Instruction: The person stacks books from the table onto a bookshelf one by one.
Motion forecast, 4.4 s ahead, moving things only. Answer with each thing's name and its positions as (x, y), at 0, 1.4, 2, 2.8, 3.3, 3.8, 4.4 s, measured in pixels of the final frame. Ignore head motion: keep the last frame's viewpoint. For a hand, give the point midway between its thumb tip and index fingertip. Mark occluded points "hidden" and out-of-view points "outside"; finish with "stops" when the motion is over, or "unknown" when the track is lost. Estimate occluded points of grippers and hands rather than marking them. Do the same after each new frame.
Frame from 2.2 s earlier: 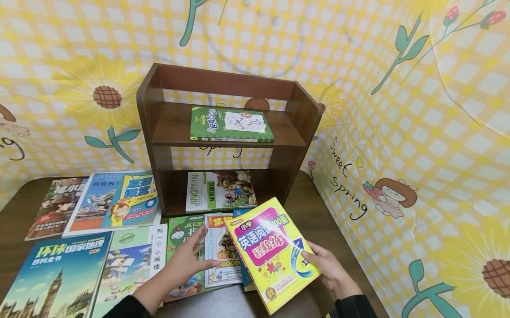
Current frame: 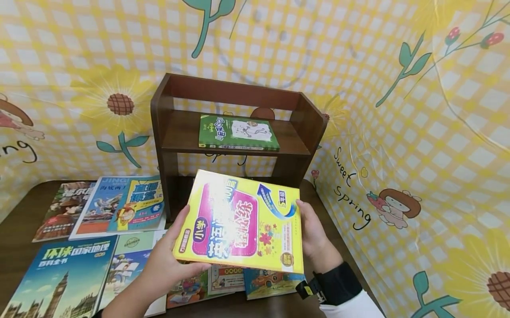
yellow book with pink title panel: (241, 223) (233, 162) (238, 155) (237, 143) (238, 138) (237, 136) (237, 133)
left hand: (193, 230) (192, 173) (198, 162) (196, 150) (202, 146) (203, 145) (207, 142)
right hand: (279, 201) (265, 175) (265, 167) (265, 155) (264, 149) (260, 147) (258, 144)

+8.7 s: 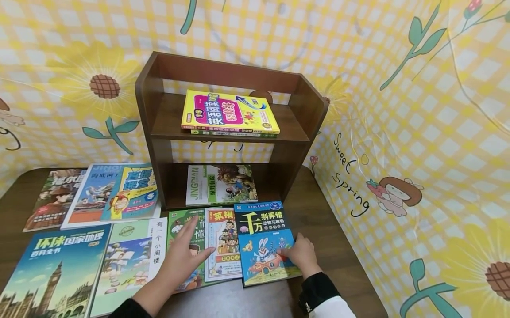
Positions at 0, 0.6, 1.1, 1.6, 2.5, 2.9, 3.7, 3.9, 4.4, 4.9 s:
blue book with cartoon rabbit: (266, 242) (266, 242) (267, 242) (268, 243) (265, 243) (253, 254) (244, 258) (244, 257) (243, 256) (238, 243)
right hand: (281, 241) (279, 247) (281, 248) (280, 243) (281, 237) (269, 238) (258, 231) (258, 230) (259, 228) (273, 203)

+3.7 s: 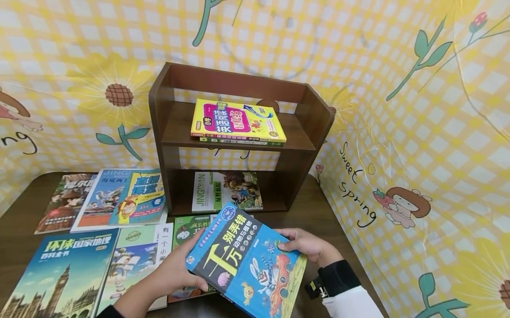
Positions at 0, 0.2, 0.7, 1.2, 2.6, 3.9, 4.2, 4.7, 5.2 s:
blue book with cartoon rabbit: (249, 265) (249, 264) (248, 263) (244, 249) (222, 216) (226, 206) (227, 202) (226, 197) (225, 195)
left hand: (202, 249) (202, 251) (201, 250) (195, 243) (182, 228) (193, 211) (193, 209) stops
right hand: (263, 238) (264, 237) (264, 235) (279, 210) (249, 224) (247, 213) (246, 210) stops

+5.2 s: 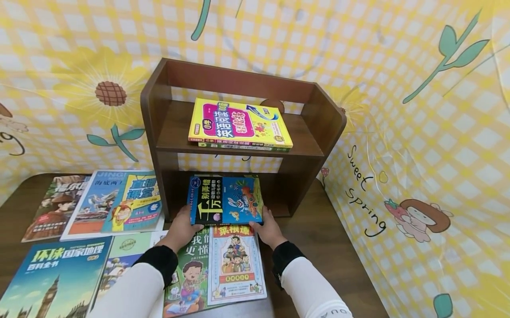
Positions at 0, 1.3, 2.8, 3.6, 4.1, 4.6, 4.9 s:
left hand: (191, 211) (193, 206) (189, 212) (201, 249) (206, 259) (212, 263) (215, 269)
right hand: (250, 212) (251, 206) (258, 214) (253, 253) (258, 273) (262, 274) (266, 274)

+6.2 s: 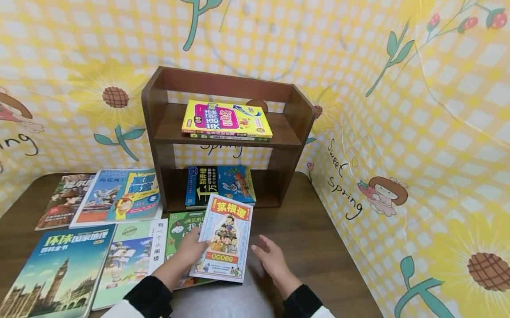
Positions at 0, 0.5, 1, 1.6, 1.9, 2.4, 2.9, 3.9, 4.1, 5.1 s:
pale blue book with red title banner: (224, 238) (217, 233) (222, 232) (231, 239) (229, 249) (228, 252) (227, 248) (221, 227) (218, 220) (212, 201)
left hand: (200, 234) (192, 232) (197, 234) (184, 233) (181, 231) (187, 233) (186, 234) (179, 224) (176, 221) (169, 210)
right hand: (248, 239) (231, 240) (238, 230) (245, 230) (245, 233) (241, 232) (241, 228) (255, 205) (254, 208) (245, 209)

